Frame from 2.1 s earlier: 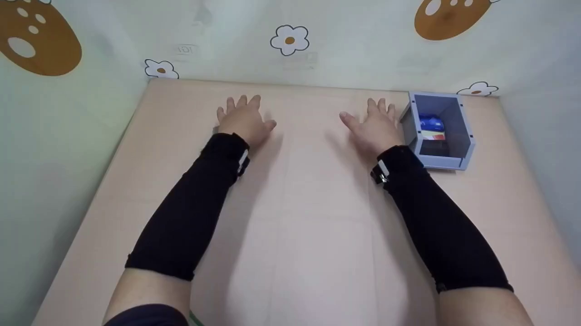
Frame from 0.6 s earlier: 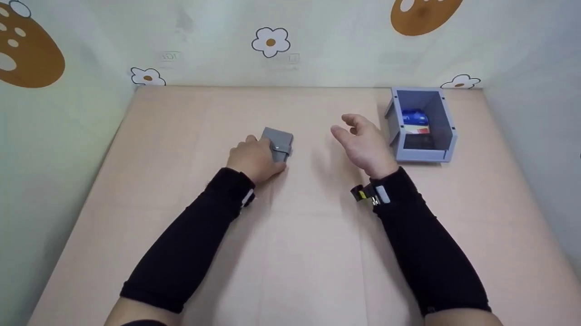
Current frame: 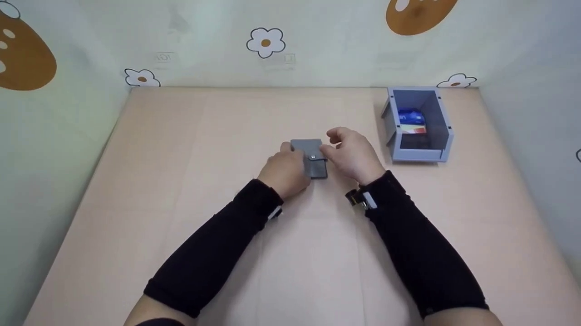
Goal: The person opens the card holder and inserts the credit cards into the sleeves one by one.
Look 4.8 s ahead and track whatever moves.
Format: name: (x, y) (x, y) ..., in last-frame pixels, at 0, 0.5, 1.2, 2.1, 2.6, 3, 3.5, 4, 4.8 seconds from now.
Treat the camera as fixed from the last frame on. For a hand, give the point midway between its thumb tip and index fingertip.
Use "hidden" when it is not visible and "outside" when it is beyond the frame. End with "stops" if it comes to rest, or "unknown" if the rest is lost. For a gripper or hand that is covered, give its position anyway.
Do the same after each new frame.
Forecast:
gray card holder: (310, 158) (321, 169) stops
left hand: (297, 171) (314, 180) (312, 167) (318, 180) (315, 178) (314, 177) (318, 179) (314, 185) (311, 168)
right hand: (321, 144) (322, 163) (325, 169) (325, 167) (329, 165) (329, 163) (333, 162) (341, 160) (335, 161)

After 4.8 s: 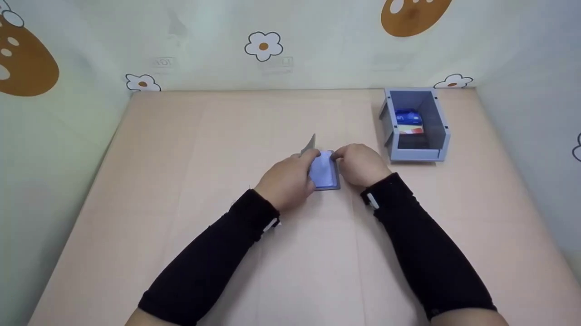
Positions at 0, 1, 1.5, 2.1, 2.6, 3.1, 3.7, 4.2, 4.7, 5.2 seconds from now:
gray card holder: (320, 169) (309, 170) stops
left hand: (309, 169) (286, 162) (284, 164) (290, 170) (293, 173) (292, 166) (296, 162) stops
right hand: (333, 161) (326, 168) (323, 169) (322, 172) (321, 168) (358, 134) (408, 127) (400, 141) stops

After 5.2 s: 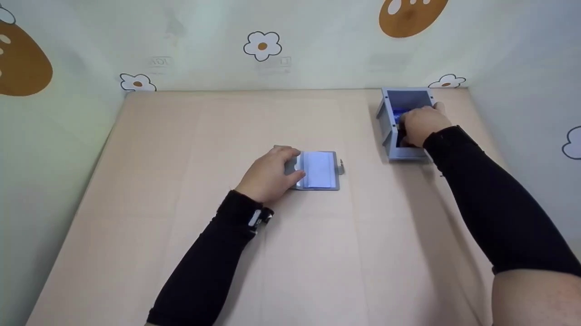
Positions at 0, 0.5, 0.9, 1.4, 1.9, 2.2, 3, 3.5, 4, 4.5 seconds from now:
black credit card: (402, 135) (402, 132) (407, 120) (388, 99) (348, 118) (338, 127) (321, 140) (313, 147) (309, 149) (298, 155)
left hand: (299, 165) (299, 165) (299, 166) (300, 164) (300, 158) (300, 156) (299, 150) (301, 154) (297, 154) (289, 155)
right hand: (401, 139) (401, 133) (411, 118) (395, 98) (355, 117) (345, 127) (328, 138) (321, 143) (320, 143) (319, 166)

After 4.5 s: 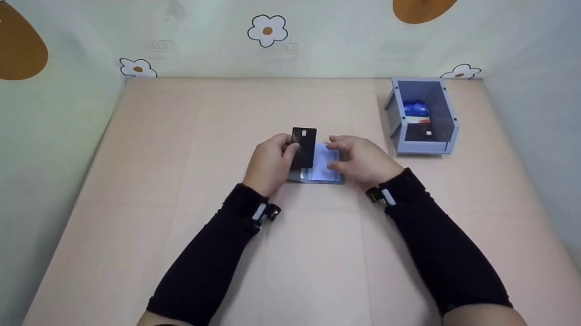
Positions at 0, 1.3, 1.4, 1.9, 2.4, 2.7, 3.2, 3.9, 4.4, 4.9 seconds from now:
black credit card: (303, 148) (301, 160) (302, 160) (303, 159) (305, 159) (303, 158) (307, 159) (313, 162) (317, 165) (319, 167)
left hand: (293, 147) (296, 154) (297, 154) (301, 160) (301, 161) (302, 162) (297, 160) (301, 164) (305, 167) (310, 168)

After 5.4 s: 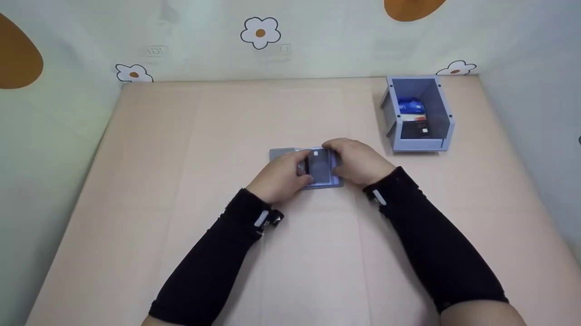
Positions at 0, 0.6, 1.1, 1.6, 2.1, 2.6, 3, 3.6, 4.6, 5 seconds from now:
black credit card: (319, 167) (319, 166) (317, 167) (319, 167) (320, 167) (319, 167) (315, 163) (305, 163) (293, 168) (292, 169)
left hand: (308, 167) (306, 165) (303, 163) (304, 166) (306, 167) (306, 165) (309, 161) (302, 157) (285, 156) (281, 159)
right hand: (325, 161) (325, 161) (324, 160) (324, 159) (325, 156) (322, 147) (320, 145) (313, 152) (373, 114) (409, 103)

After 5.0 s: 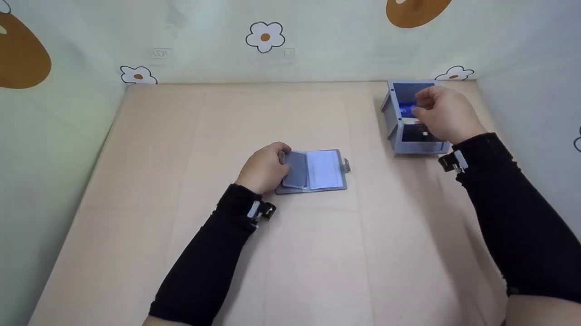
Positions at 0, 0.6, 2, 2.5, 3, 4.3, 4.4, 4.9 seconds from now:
black credit card: (415, 133) (415, 133) (408, 131) (411, 129) (418, 98) (321, 166) stops
right hand: (410, 107) (406, 129) (408, 130) (410, 125) (421, 96) (319, 162) stops

